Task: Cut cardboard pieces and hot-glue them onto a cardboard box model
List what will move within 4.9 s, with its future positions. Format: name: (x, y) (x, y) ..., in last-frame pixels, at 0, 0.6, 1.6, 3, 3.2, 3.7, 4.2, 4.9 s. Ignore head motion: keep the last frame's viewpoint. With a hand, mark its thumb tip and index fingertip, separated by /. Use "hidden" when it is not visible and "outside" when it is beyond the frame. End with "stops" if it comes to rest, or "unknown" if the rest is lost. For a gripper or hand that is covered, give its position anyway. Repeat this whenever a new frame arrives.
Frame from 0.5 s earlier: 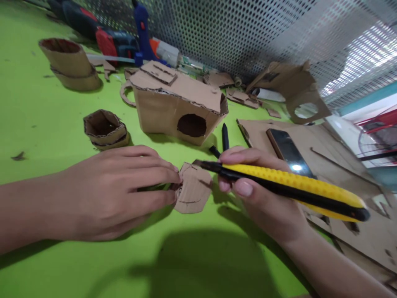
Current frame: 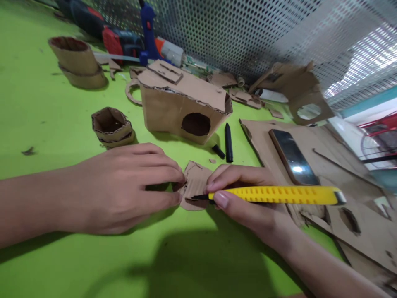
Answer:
yellow and black utility knife: (273, 195) (251, 192) (247, 240) stops
small round cardboard piece: (195, 186) (185, 185) (187, 196) (193, 206) (195, 209) (194, 208) (192, 210) (189, 206)
left hand: (168, 194)/(182, 204) (174, 194)/(194, 162) (191, 180)/(194, 168) (203, 186)/(200, 166) (213, 208)/(203, 199) (219, 208)/(205, 207) (208, 212)/(200, 208) (201, 178)/(194, 190)
right hand: (207, 193)/(210, 196) (213, 163)/(215, 160) (184, 196)/(189, 174) (202, 205)/(202, 183) (199, 203)/(204, 183) (196, 203)/(202, 183) (189, 200)/(201, 191) (183, 203)/(198, 195)

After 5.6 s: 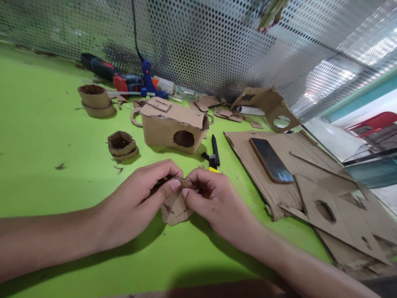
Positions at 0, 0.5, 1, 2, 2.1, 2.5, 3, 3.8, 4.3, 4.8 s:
small round cardboard piece: (177, 202) (178, 203) (177, 205) (184, 204) (185, 206) (181, 197) (177, 183) (176, 179) (176, 180) (172, 172)
left hand: (182, 178)/(179, 195) (181, 181)/(182, 192) (183, 182)/(184, 194) (188, 177)/(183, 194) (189, 179)/(185, 193) (185, 169)/(182, 176) (186, 181)/(179, 159) (189, 181)/(183, 157) (192, 182)/(184, 161) (189, 189)/(185, 170)
right hand: (183, 193)/(191, 200) (182, 189)/(187, 198) (184, 191)/(188, 200) (177, 194)/(186, 189) (177, 195)/(186, 191) (180, 190)/(188, 189) (179, 200)/(183, 180) stops

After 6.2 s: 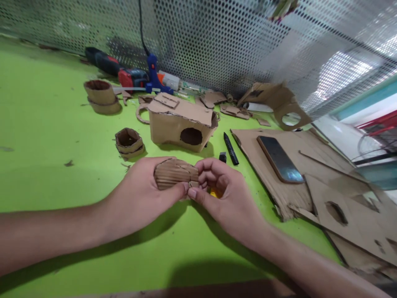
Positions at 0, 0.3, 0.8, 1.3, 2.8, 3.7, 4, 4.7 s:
small round cardboard piece: (177, 175) (176, 170) (185, 171) (192, 179) (187, 178) (183, 181) (183, 181) (187, 189)
left hand: (190, 184)/(197, 185) (185, 180)/(190, 177) (191, 178)/(197, 160) (192, 168)/(187, 171) (195, 185)/(191, 157) (196, 180)/(194, 178) (198, 182)/(195, 177) (196, 193)/(192, 196)
right hand: (188, 191)/(193, 175) (188, 192)/(191, 176) (188, 188)/(194, 175) (190, 179)/(193, 160) (207, 176)/(203, 173) (190, 192)/(198, 181) (191, 194)/(199, 181) (189, 180)/(201, 183)

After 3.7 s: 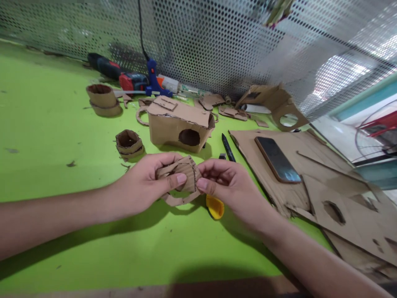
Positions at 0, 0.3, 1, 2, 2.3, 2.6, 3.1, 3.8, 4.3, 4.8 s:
small round cardboard piece: (181, 180) (181, 181) (184, 188) (182, 184) (184, 186) (183, 187) (183, 188) (183, 188) (182, 189) (184, 186)
left hand: (193, 179)/(192, 177) (195, 181)/(193, 177) (194, 192)/(189, 195) (200, 193)/(187, 188) (202, 191)/(193, 193) (202, 191)/(192, 195) (199, 194)/(192, 195) (197, 191)/(191, 191) (196, 192)/(189, 192) (194, 188)/(190, 184)
right hand: (187, 190)/(195, 180) (187, 192)/(196, 180) (185, 179)/(198, 182) (187, 185)/(194, 179) (184, 186)/(195, 182) (184, 184)/(195, 184) (183, 181)/(193, 186) (192, 179)/(194, 184) stops

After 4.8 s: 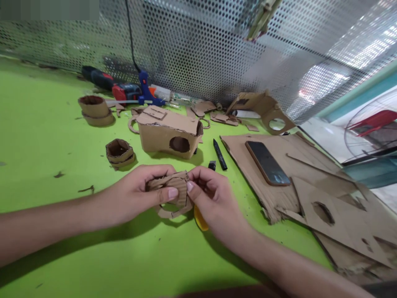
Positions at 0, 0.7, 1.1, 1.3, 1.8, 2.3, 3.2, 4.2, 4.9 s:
small round cardboard piece: (173, 193) (174, 193) (174, 190) (175, 190) (174, 188) (176, 182) (172, 192) (171, 195) (180, 190)
left hand: (182, 194)/(180, 191) (179, 188)/(168, 196) (173, 188)/(163, 204) (173, 189)/(165, 205) (173, 181)/(172, 169) (174, 175)/(177, 166) (175, 172)/(174, 188) (174, 181)/(175, 191) (174, 184)/(172, 193)
right hand: (180, 186)/(183, 190) (178, 187)/(180, 191) (176, 190)/(180, 197) (176, 190)/(181, 196) (181, 186)/(183, 189) (185, 183)/(180, 176) (178, 188)/(185, 182) (177, 189)/(176, 186) (185, 183)/(185, 178)

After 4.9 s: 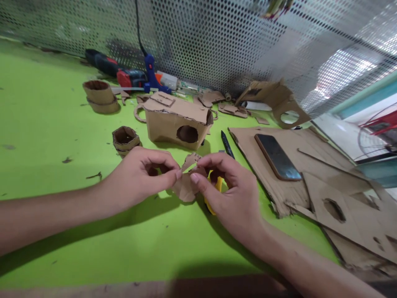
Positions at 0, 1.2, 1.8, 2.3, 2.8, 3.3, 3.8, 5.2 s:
left hand: (182, 174)/(180, 183) (182, 174)/(180, 186) (184, 173)/(183, 181) (186, 171)/(183, 181) (188, 172)/(182, 181) (188, 175)/(185, 185) (192, 176)/(185, 181) (189, 171)/(182, 183)
right hand: (193, 174)/(194, 169) (191, 179)/(203, 191) (191, 175)/(200, 174) (191, 172)/(217, 187) (192, 172)/(201, 169) (183, 177)/(194, 176) (189, 172)/(199, 172) (185, 178)/(192, 177)

